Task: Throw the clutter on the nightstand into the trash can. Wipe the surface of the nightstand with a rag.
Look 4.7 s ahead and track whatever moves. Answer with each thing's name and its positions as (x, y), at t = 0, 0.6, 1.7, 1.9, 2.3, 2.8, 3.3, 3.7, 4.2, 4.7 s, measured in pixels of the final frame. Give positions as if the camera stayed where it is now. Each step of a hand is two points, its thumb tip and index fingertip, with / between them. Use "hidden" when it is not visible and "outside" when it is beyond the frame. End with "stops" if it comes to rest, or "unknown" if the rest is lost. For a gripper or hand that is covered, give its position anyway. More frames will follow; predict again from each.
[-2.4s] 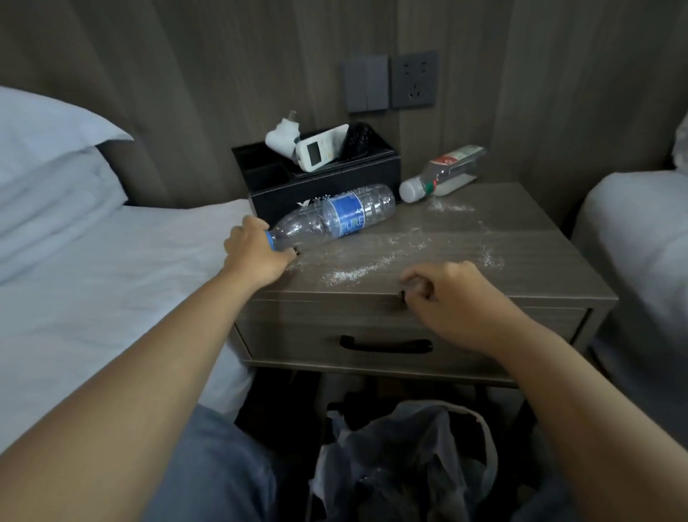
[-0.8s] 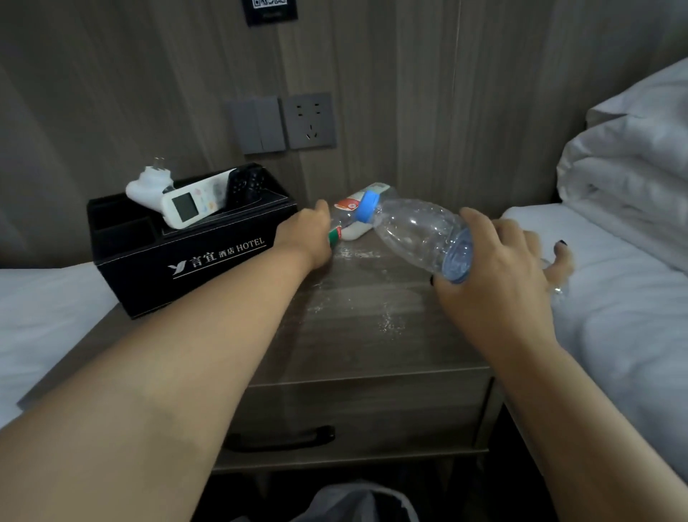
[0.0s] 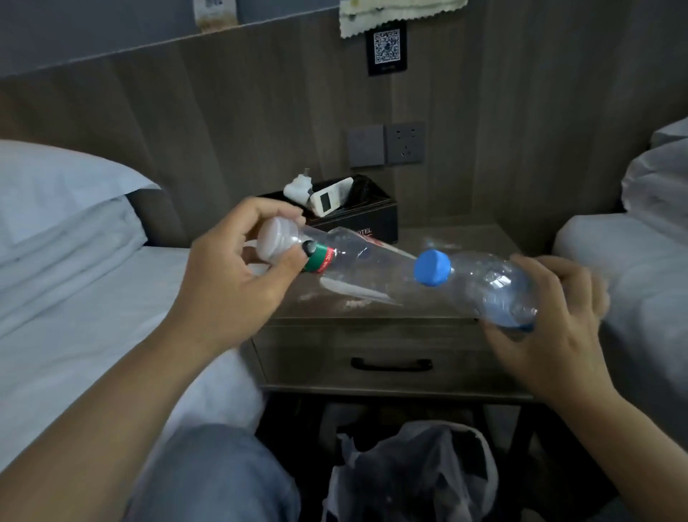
clear bottle with blue cap and blue label: (497, 291) (440, 412) (429, 444) (413, 456) (424, 516) (407, 482) (383, 431) stops
clear bottle with white cap and red-green label: (349, 264) (385, 474) (386, 485) stops
cream polka-dot rag: (398, 13) (398, 13) (398, 13) (398, 13) (398, 13) (398, 13) (398, 13) (398, 13) outside outside
left hand: (303, 248)/(303, 215) (389, 443)/(386, 417) (403, 413)/(412, 366) (395, 416)/(404, 398) (414, 486)/(419, 480) (399, 471)/(399, 460) (355, 274)/(357, 280) (364, 143)/(355, 145) (358, 30)/(351, 7) outside
right hand: (487, 319)/(517, 260) (421, 431)/(442, 385) (421, 479)/(415, 410) (413, 482)/(404, 415) (436, 488)/(445, 431) (435, 466)/(430, 423) (403, 301)/(395, 293) (390, 145)/(389, 141) (404, 97)/(395, 51) (424, 30)/outside

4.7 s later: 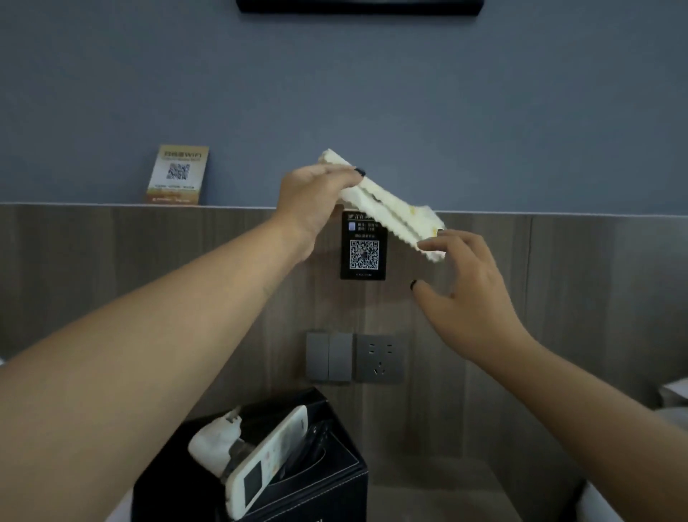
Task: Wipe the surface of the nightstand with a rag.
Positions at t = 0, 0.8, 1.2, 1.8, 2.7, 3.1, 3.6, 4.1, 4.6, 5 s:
right hand: (418, 280)/(418, 244) outside unknown

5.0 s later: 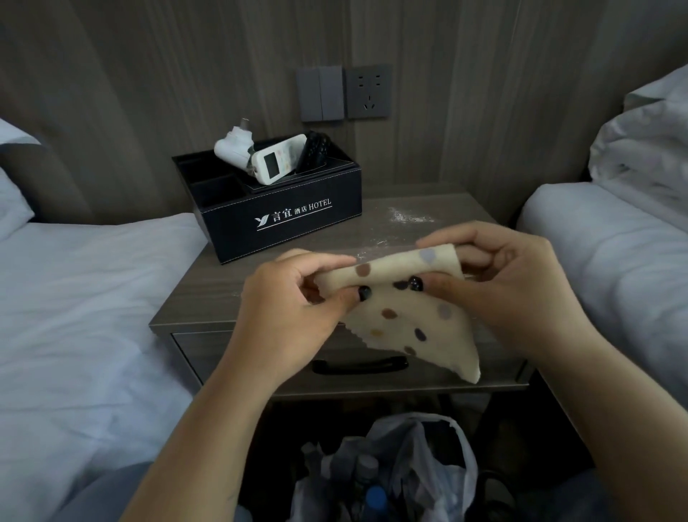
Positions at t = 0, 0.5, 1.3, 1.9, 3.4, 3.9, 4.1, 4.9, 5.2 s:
cream polka-dot rag: (411, 305) (352, 284) (217, 213) (226, 216) outside outside outside outside (317, 50)
black hotel organizer box with remotes and charger: (271, 199) (271, 199) (276, 195) (272, 195) outside outside outside outside outside
left hand: (365, 292)/(366, 261) (335, 236)/(332, 219) (196, 168)/(183, 184) (213, 185)/(222, 192) outside outside outside outside outside
right hand: (417, 279)/(419, 246) (383, 264)/(376, 252) (329, 153)/(354, 164) (332, 158)/(333, 170) outside outside outside outside outside

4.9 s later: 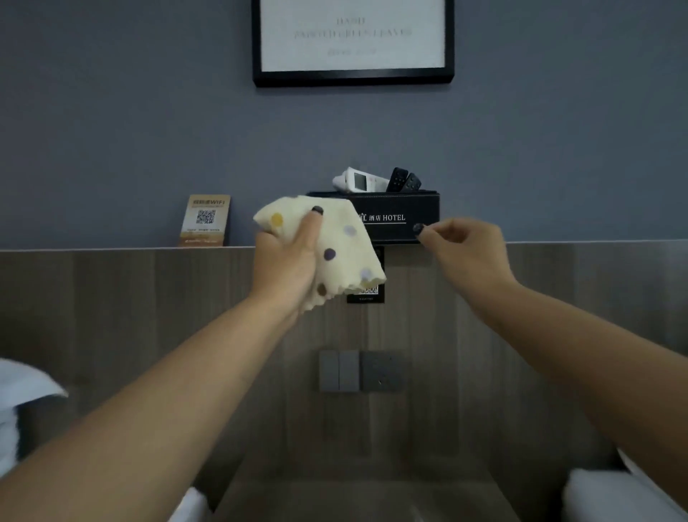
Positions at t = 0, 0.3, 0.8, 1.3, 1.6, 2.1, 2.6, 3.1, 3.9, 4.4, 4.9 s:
cream polka-dot rag: (328, 248) (348, 469) outside outside outside (492, 512) (448, 445) (451, 447) (412, 459) (391, 458) (364, 460)
left hand: (314, 212)/(315, 223) (328, 418)/(324, 409) outside outside outside outside outside outside outside/(342, 516) outside/(332, 514) outside
right hand: (422, 222)/(419, 241) (438, 418)/(430, 437) outside outside outside (490, 501)/(496, 454) (453, 449)/(452, 438) (451, 448)/(444, 446) (409, 463)/(407, 459) (389, 462)/(386, 453) (354, 465)/(356, 453)

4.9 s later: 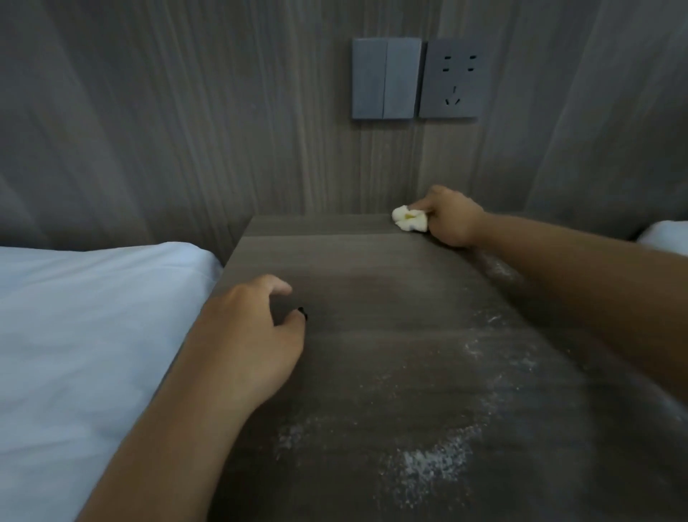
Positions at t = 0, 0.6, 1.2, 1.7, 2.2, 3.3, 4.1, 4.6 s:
cream polka-dot rag: (412, 219) (370, 236) (300, 217) (267, 213) (250, 289) (170, 362) (273, 483) (252, 443)
left hand: (301, 302)/(294, 274) (273, 286)/(239, 267) (259, 271)/(221, 253) (241, 267)/(228, 265) (179, 257)/(206, 270) (104, 343)/(137, 342) (137, 292)/(183, 310) (136, 293)/(168, 309)
right hand: (401, 223)/(400, 214) (369, 237)/(360, 232) (297, 218)/(294, 211) (262, 216)/(263, 212) (266, 283)/(235, 281) (185, 367)/(147, 368) (291, 429)/(216, 485) (279, 395)/(211, 433)

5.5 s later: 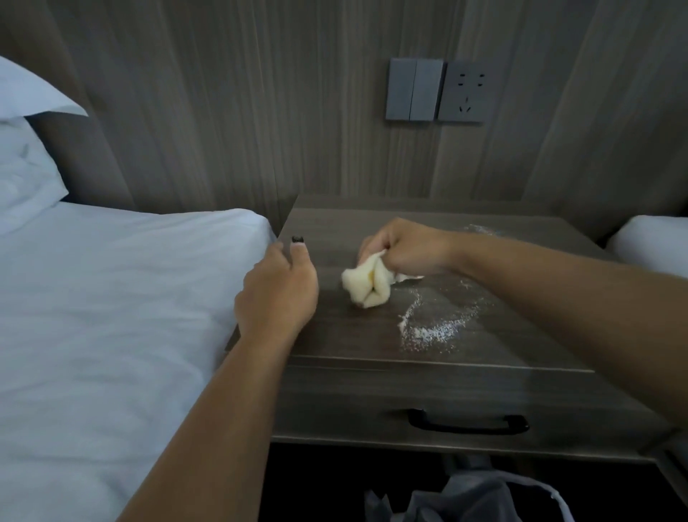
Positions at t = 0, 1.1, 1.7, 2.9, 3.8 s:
cream polka-dot rag: (370, 281) (328, 210) (450, 174) (421, 192) (389, 235)
left hand: (291, 240)/(285, 246) (323, 275)/(307, 249) (359, 264)/(359, 242) (354, 239)/(363, 232) (339, 223)/(347, 222)
right hand: (388, 273)/(363, 281) (337, 214)/(332, 217) (460, 181)/(450, 184) (431, 194)/(417, 199) (391, 245)/(376, 237)

